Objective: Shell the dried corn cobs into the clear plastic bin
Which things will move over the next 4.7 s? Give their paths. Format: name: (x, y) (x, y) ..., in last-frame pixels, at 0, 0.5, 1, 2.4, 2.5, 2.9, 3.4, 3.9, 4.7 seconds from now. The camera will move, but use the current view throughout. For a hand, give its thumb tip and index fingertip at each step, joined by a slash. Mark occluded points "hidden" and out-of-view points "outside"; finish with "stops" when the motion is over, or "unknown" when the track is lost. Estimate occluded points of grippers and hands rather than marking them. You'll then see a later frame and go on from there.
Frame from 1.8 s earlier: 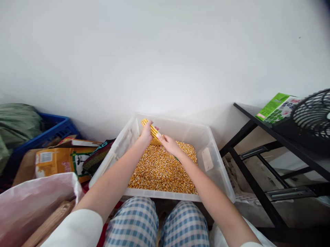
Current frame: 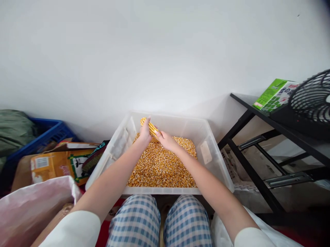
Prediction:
dried yellow corn cob: (153, 129) (151, 128) (153, 130) (158, 130) (158, 129) (157, 131) (156, 132) (153, 130) (158, 133)
right hand: (157, 131)/(156, 135) (154, 135)/(156, 135) (154, 138)/(155, 141) (152, 143)/(158, 142) (152, 141)/(156, 139) (152, 140)/(155, 142) (156, 142)/(154, 142) (152, 143)/(154, 143) (164, 125)/(160, 129)

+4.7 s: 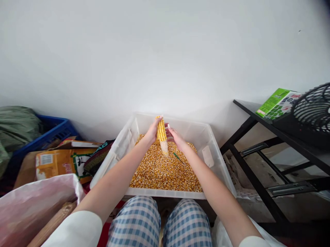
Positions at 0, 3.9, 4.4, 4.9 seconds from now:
dried yellow corn cob: (162, 135) (181, 136) (183, 137) (181, 139)
left hand: (162, 118)/(167, 124) (179, 148)/(178, 148) (182, 151)/(180, 150) (173, 148)/(172, 146)
right hand: (169, 128)/(163, 131) (197, 128)/(188, 127) (197, 130)/(188, 128) unknown

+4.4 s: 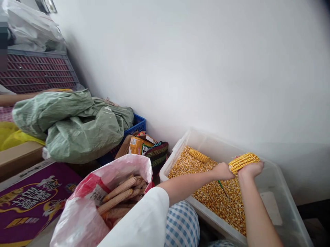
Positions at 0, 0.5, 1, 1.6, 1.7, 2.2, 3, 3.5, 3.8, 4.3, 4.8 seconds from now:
dried yellow corn cob: (240, 164) (237, 164) (234, 163) (234, 165) (234, 165) (232, 164) (231, 165) (231, 165) (230, 165) (228, 149) (231, 157)
left hand: (236, 178)/(232, 176) (226, 170)/(224, 168) (223, 167)/(221, 165) (222, 169)/(221, 165) (222, 168)/(222, 162) (221, 167)/(221, 165) (221, 169)/(220, 167) (222, 171)/(221, 168) (221, 171)/(220, 168) (226, 160)/(220, 162) (221, 159)/(220, 157)

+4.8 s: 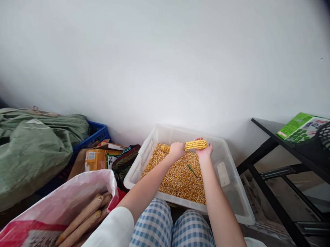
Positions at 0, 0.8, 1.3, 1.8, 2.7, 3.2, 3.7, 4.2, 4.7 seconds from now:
dried yellow corn cob: (192, 145) (197, 151) (194, 145) (196, 143) (197, 125) (208, 112) (208, 113) (202, 114) (204, 115)
left hand: (185, 150)/(184, 148) (190, 160)/(189, 158) (191, 156)/(188, 153) (195, 156)/(194, 152) (192, 135)/(190, 136) (197, 127)/(196, 124) (195, 126)/(195, 124) (195, 130)/(193, 129) (198, 131)/(196, 132)
right hand: (210, 144)/(203, 138) (215, 144)/(207, 141) (207, 142)/(198, 140) (207, 138)/(198, 139) (206, 120)/(199, 120) (216, 108)/(211, 106) (218, 110)/(213, 106) (213, 111)/(205, 107) (219, 108)/(207, 108)

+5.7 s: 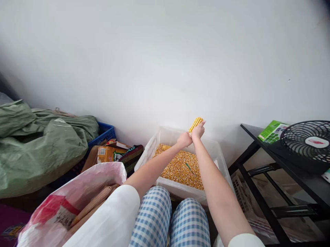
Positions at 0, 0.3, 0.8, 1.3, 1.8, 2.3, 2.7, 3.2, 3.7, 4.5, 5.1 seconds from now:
dried yellow corn cob: (194, 127) (190, 131) (191, 132) (191, 140) (192, 136) (190, 140) (190, 137) (191, 137) (194, 139) (191, 144) (190, 143)
left hand: (193, 139)/(191, 140) (181, 139)/(182, 136) (185, 145)/(186, 144) (181, 146)/(181, 143) (186, 149)/(186, 148) (184, 150)/(184, 150) (182, 142)/(181, 138) (187, 149)/(187, 148) (186, 144)/(186, 142) (182, 149)/(183, 146) (189, 154)/(187, 150)
right hand: (204, 121)/(195, 123) (208, 125)/(196, 124) (206, 124)/(202, 127) (202, 133)/(200, 132) (206, 130)/(202, 131) (205, 132)/(196, 135) (204, 132)/(193, 133) (205, 128)/(197, 132) (205, 135)/(195, 134) (203, 135)/(199, 136) (202, 136)/(197, 138)

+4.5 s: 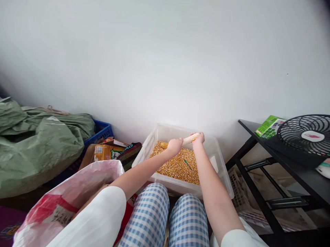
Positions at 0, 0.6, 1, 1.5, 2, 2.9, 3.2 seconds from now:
dried yellow corn cob: (188, 140) (188, 140) (188, 142) (187, 144) (186, 134) (188, 141) (184, 148)
left hand: (180, 146)/(180, 142) (187, 150)/(184, 146) (182, 147)/(181, 144) (185, 155)/(185, 155) (185, 144)/(184, 147) (188, 148)/(185, 148) (182, 154)/(179, 153)
right hand: (200, 131)/(197, 132) (199, 132)/(195, 134) (199, 136)/(196, 137) (198, 136)/(195, 136) (189, 150)/(190, 151) (192, 135)/(193, 134) (187, 140)/(189, 144)

